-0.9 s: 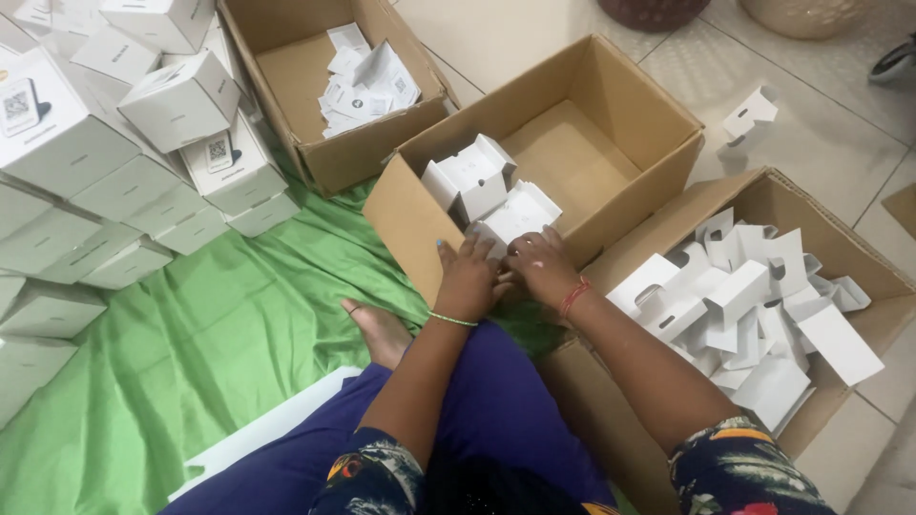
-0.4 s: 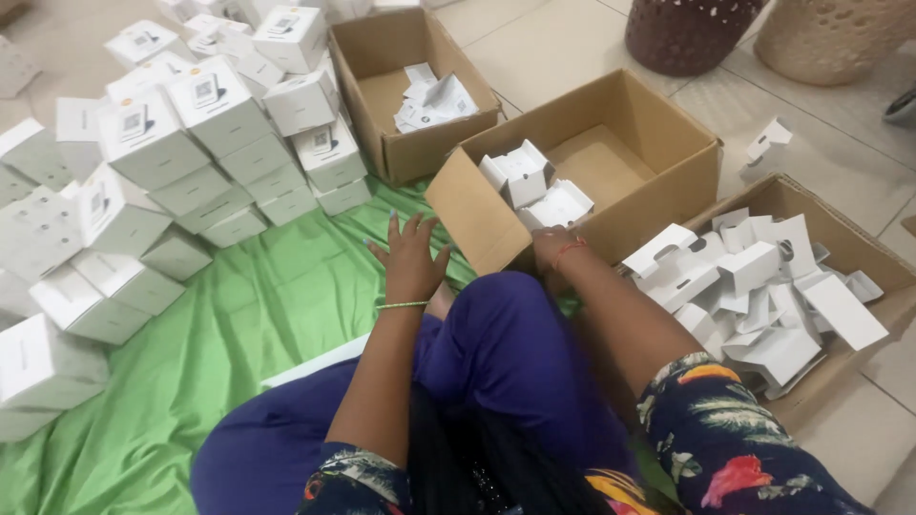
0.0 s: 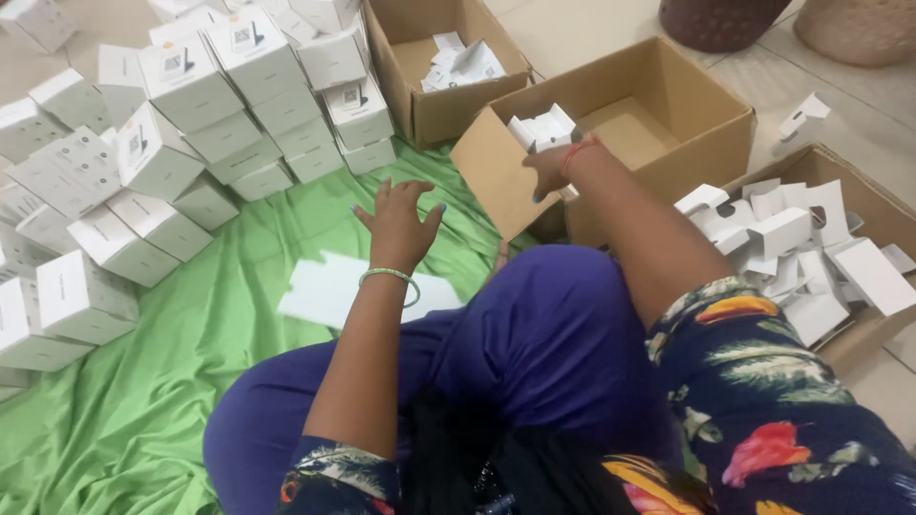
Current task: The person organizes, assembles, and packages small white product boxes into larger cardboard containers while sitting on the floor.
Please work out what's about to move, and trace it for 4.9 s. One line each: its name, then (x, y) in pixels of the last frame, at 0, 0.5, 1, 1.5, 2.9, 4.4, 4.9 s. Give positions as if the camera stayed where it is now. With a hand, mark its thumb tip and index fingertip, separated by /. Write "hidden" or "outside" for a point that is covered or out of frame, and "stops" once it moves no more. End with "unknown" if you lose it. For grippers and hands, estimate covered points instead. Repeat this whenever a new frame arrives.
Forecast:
cardboard box with stacked white trays: (608, 150) (613, 156) (602, 129) (602, 129) (619, 163) (639, 165) (617, 180)
cardboard box full of loose white inserts: (794, 272) (794, 272) (794, 272) (750, 286) (695, 257) stops
left hand: (440, 214)/(429, 190) (497, 192)/(494, 175) (614, 165)/(609, 137) (623, 265)/(629, 253) (554, 214)/(541, 183) (536, 239)/(542, 192) (506, 220)/(481, 206)
right hand: (536, 206)/(524, 166) (537, 213)/(546, 201) (681, 158)/(696, 130) (883, 340)/(872, 341) (591, 217)/(595, 219) (522, 172)/(543, 149) (538, 193)/(556, 187)

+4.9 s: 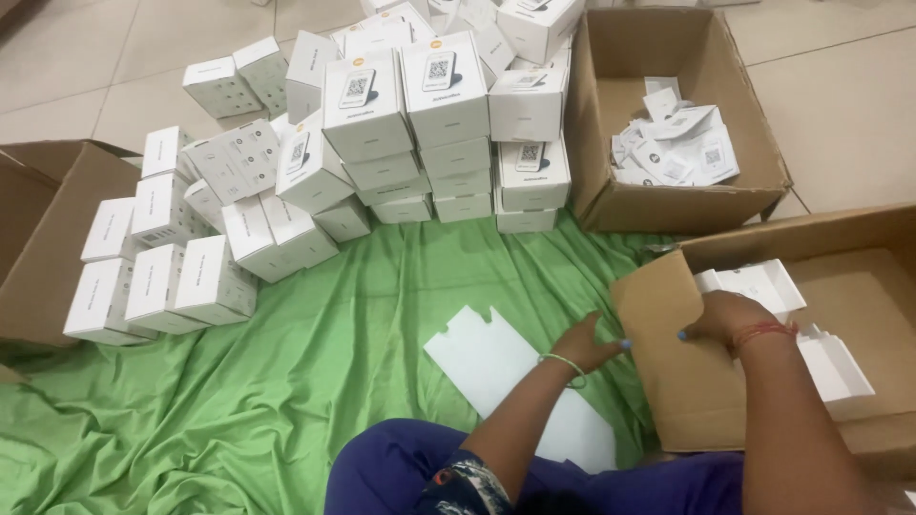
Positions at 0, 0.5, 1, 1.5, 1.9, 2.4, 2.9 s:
cardboard box with stacked white trays: (787, 329) (812, 330) (793, 318) stops
left hand: (628, 347)/(596, 310) (671, 369)/(652, 298) (496, 333)/(468, 304) (484, 330)/(465, 287) (484, 326)/(474, 279) (476, 309)/(480, 281) (494, 304)/(488, 273)
right hand: (681, 333)/(706, 327) (676, 306)/(698, 292) (577, 334)/(568, 287) (541, 356)/(532, 311) (514, 350)/(503, 308) (536, 338)/(530, 309) (703, 269)/(709, 245)

